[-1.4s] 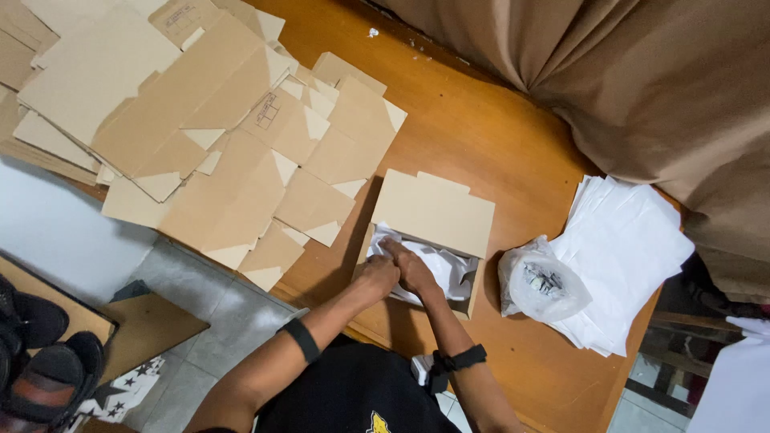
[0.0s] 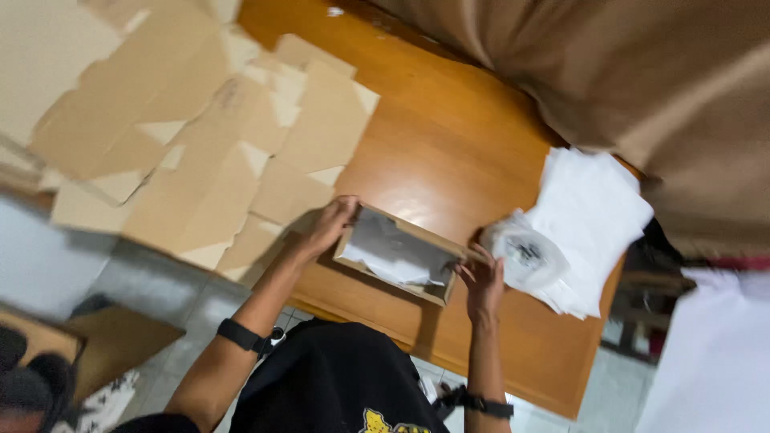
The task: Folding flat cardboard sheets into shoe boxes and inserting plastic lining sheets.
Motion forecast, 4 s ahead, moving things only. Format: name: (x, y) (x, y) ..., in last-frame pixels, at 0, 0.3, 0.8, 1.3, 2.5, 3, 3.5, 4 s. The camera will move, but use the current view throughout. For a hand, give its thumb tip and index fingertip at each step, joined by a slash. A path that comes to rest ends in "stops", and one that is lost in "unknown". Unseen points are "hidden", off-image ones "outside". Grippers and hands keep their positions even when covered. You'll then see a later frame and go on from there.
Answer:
brown cardboard shoe box: (399, 253) (393, 258) (395, 259) (401, 252) (403, 257) (415, 312) (350, 358) outside
left hand: (348, 202)/(357, 200) (349, 232)/(345, 216) (366, 290)/(383, 263) (364, 274)/(382, 260) (391, 324)/(365, 266) (417, 362)/(381, 325) outside outside
right hand: (502, 257)/(470, 246) (464, 285)/(468, 272) (394, 306)/(401, 275) (387, 303)/(396, 269) (408, 339)/(443, 275) (438, 366)/(457, 320) (399, 377)/(425, 357) (159, 411)/(121, 428)

